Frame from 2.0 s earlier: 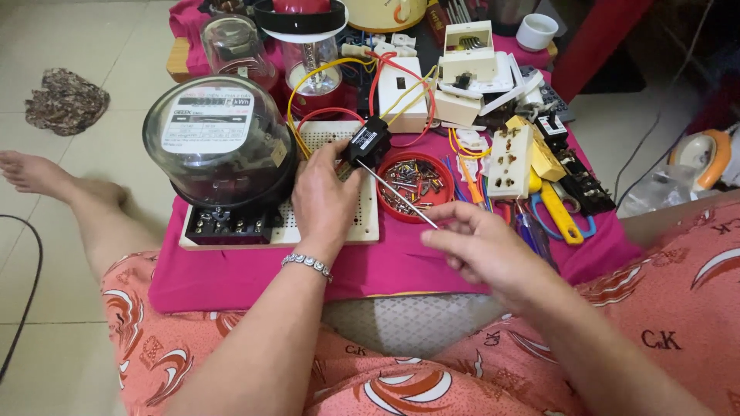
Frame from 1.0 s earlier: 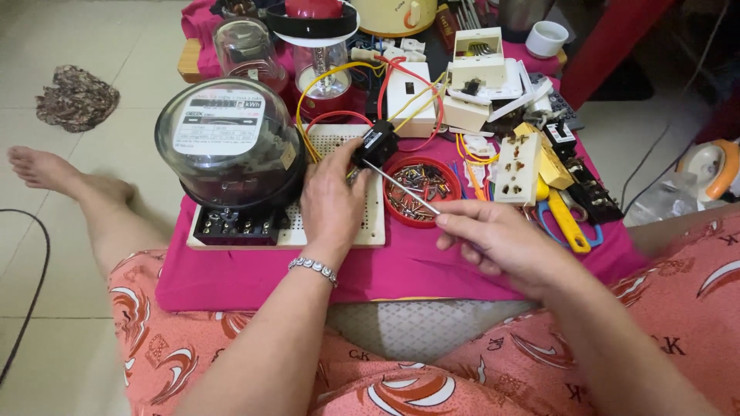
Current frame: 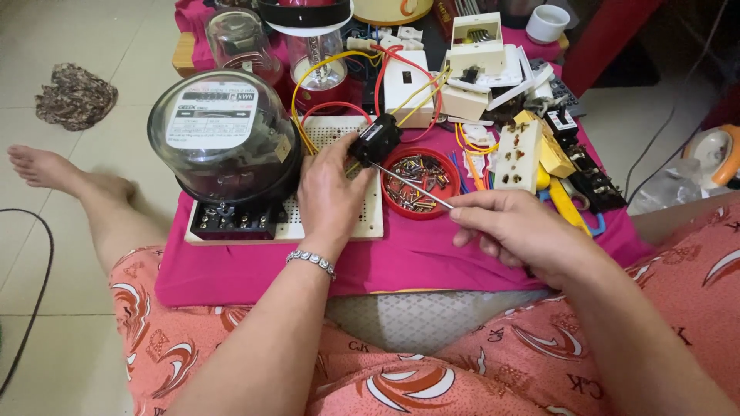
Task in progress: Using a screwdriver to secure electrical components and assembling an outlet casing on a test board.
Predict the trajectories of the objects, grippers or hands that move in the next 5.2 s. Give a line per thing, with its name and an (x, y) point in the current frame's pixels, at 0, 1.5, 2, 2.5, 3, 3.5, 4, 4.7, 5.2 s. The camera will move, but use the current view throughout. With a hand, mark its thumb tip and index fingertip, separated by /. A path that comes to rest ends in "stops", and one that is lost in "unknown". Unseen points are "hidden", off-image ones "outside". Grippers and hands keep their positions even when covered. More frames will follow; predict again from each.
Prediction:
left hand: (371, 173)/(356, 136) (374, 157)/(360, 131) (363, 142)/(355, 126) (366, 143)/(356, 128) (366, 145)/(355, 133) (364, 143)/(352, 131) (368, 145)/(356, 133) (373, 146)/(361, 132) (377, 148)/(364, 132)
right hand: (461, 212)/(450, 205) (466, 217)/(448, 203) (460, 217)/(442, 200) (451, 216)/(436, 200) (447, 222)/(435, 201) (458, 218)/(442, 214) (459, 221)/(446, 222) (451, 229)/(448, 227) (447, 227)/(442, 215)

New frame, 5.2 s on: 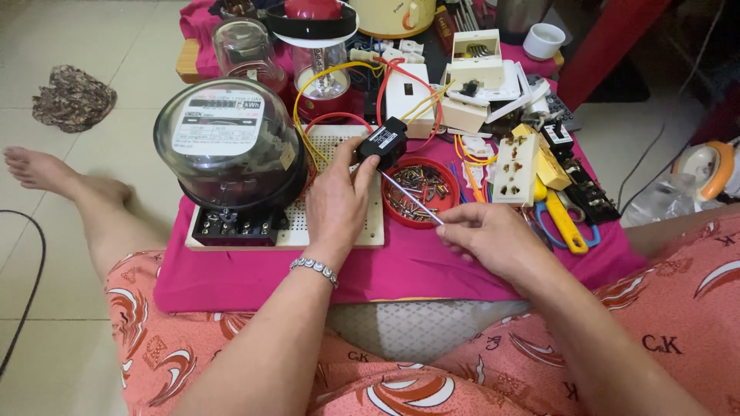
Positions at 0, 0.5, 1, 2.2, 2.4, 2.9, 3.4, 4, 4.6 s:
red-handled screwdriver: (444, 225) (443, 226) (455, 209) (458, 194) (458, 194) (493, 188) (531, 187) (464, 195) (432, 224)
black circuit breaker with yellow wires: (383, 143) (385, 144) (373, 120) (412, 121) (417, 122) (369, 123) (346, 125) (362, 144) (363, 145)
left hand: (376, 157)/(364, 141) (379, 159)/(366, 143) (358, 130)/(350, 123) (396, 141)/(394, 146) (400, 142)/(399, 148) (355, 139)/(350, 143) (335, 137)/(325, 141) (335, 145)/(346, 152) (337, 140)/(338, 142)
right hand: (444, 235)/(439, 224) (441, 235)/(442, 226) (436, 220)/(432, 218) (430, 204)/(433, 197) (431, 206)/(434, 201) (465, 191)/(470, 192) (505, 196)/(510, 193) (465, 199)/(457, 178) (437, 233)/(425, 214)

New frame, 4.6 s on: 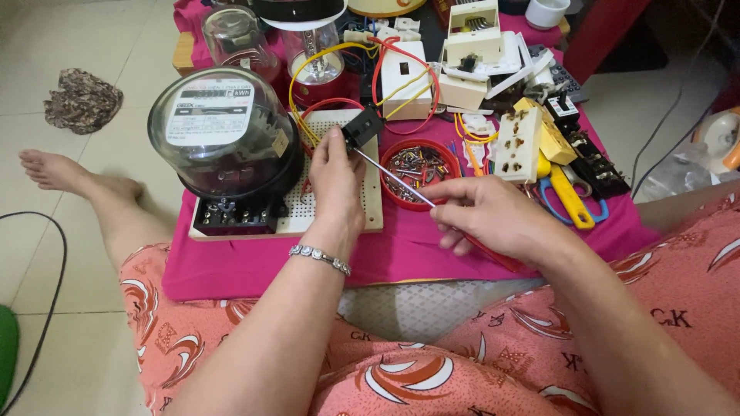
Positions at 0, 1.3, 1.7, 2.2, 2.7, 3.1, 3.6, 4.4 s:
red-handled screwdriver: (432, 207) (431, 205) (421, 198) (421, 210) (423, 213) (423, 221) stops
left hand: (333, 125)/(335, 128) (345, 119)/(343, 113) (337, 116)/(335, 107) (337, 128)/(338, 122) (343, 131)/(344, 122) stops
right hand: (437, 215)/(425, 196) (436, 213)/(432, 208) (424, 206)/(420, 201) (422, 207)/(415, 218) (422, 211)/(415, 214) (416, 216)/(411, 213) (416, 213)/(411, 208) (410, 217)/(411, 211)

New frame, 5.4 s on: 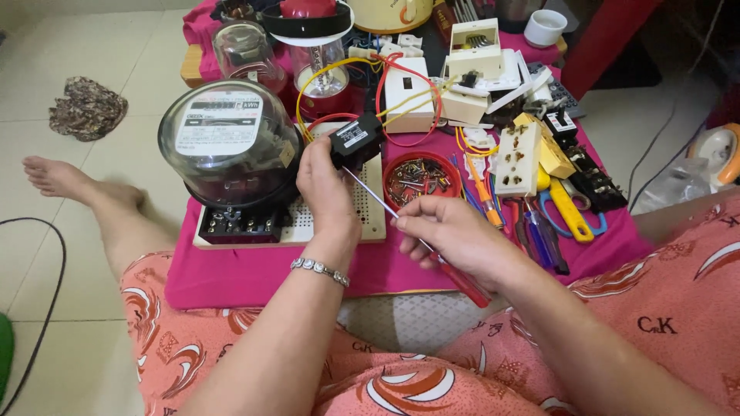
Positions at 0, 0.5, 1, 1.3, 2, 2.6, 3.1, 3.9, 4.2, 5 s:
red-handled screwdriver: (413, 231) (417, 232) (423, 232) (422, 233) (426, 234) (428, 237) (439, 233) (442, 235) (442, 236) (486, 178)
black circuit breaker with yellow wires: (355, 141) (357, 129) (366, 126) (368, 127) (373, 125) (375, 130) (381, 126) (377, 124) (376, 128) (352, 136)
left hand: (324, 135)/(332, 130) (325, 134)/(333, 128) (336, 132)/(345, 119) (338, 131)/(346, 120) (342, 128)/(349, 123) (343, 130)/(352, 132) (349, 130)/(357, 134) (344, 130)/(352, 138) (344, 134)/(352, 140) (317, 130)/(337, 145)
right hand: (401, 221)/(397, 224) (398, 217)/(395, 219) (406, 212)/(398, 218) (407, 208)/(398, 218) (406, 208)/(400, 214) (408, 209)/(400, 217) (414, 198)/(414, 212) (415, 192)/(434, 212) (415, 194)/(433, 214) (469, 143)/(457, 143)

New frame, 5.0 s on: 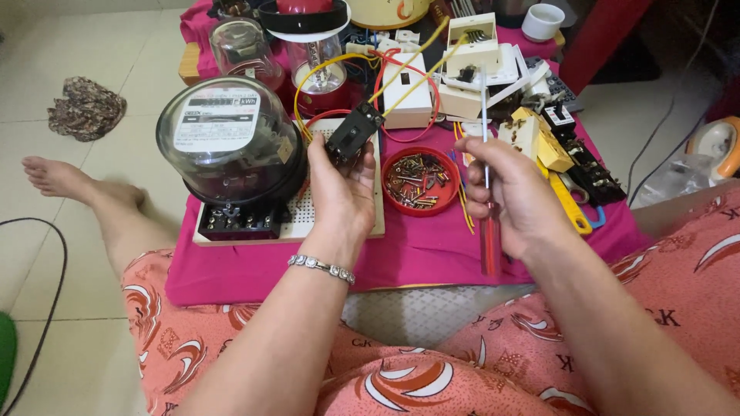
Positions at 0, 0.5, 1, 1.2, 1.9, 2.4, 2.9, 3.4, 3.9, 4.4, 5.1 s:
red-handled screwdriver: (487, 176) (469, 190) (476, 190) (492, 181) (508, 181) (475, 197) (445, 215) (449, 194) (451, 189) (450, 202) (440, 208)
black circuit breaker with yellow wires: (353, 134) (398, 175) (427, 162) (445, 143) (490, 128) (409, 107) (392, 98) (366, 108) (372, 137) stops
left hand: (317, 128)/(338, 144) (389, 123)/(386, 159) (422, 121)/(412, 145) (424, 124)/(428, 152) (455, 182)/(455, 181) (407, 143)/(415, 155) (400, 136)/(404, 146) (352, 136)/(365, 151) (352, 154)/(352, 155) (350, 156)/(354, 148) (349, 156)/(354, 139)
right hand: (470, 140)/(458, 141) (427, 177)/(431, 168) (432, 175)/(442, 178) (446, 160)/(459, 163) (488, 121)/(473, 146) (448, 171)/(441, 184) (420, 220)/(414, 218) (438, 202)/(436, 189) (444, 204)/(441, 172) (452, 220)/(446, 197) (446, 206)/(434, 196)

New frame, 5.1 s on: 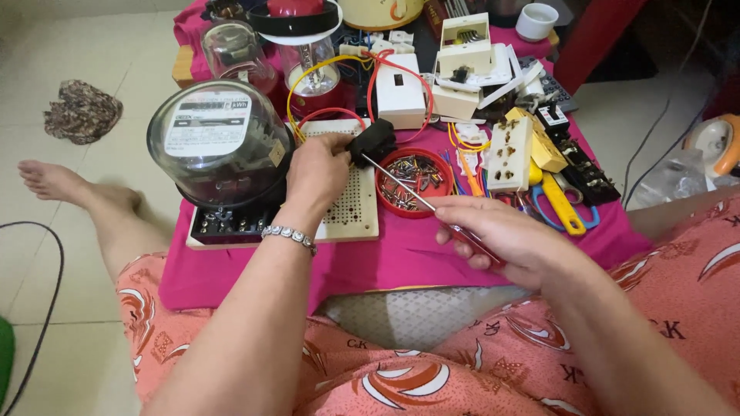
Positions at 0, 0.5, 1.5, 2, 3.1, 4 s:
red-handled screwdriver: (435, 211) (434, 208) (436, 210) (435, 204) (438, 200) (447, 198)
left hand: (344, 159)/(350, 142) (368, 166)/(361, 137) (364, 161)/(363, 133) (363, 160)/(362, 135) stops

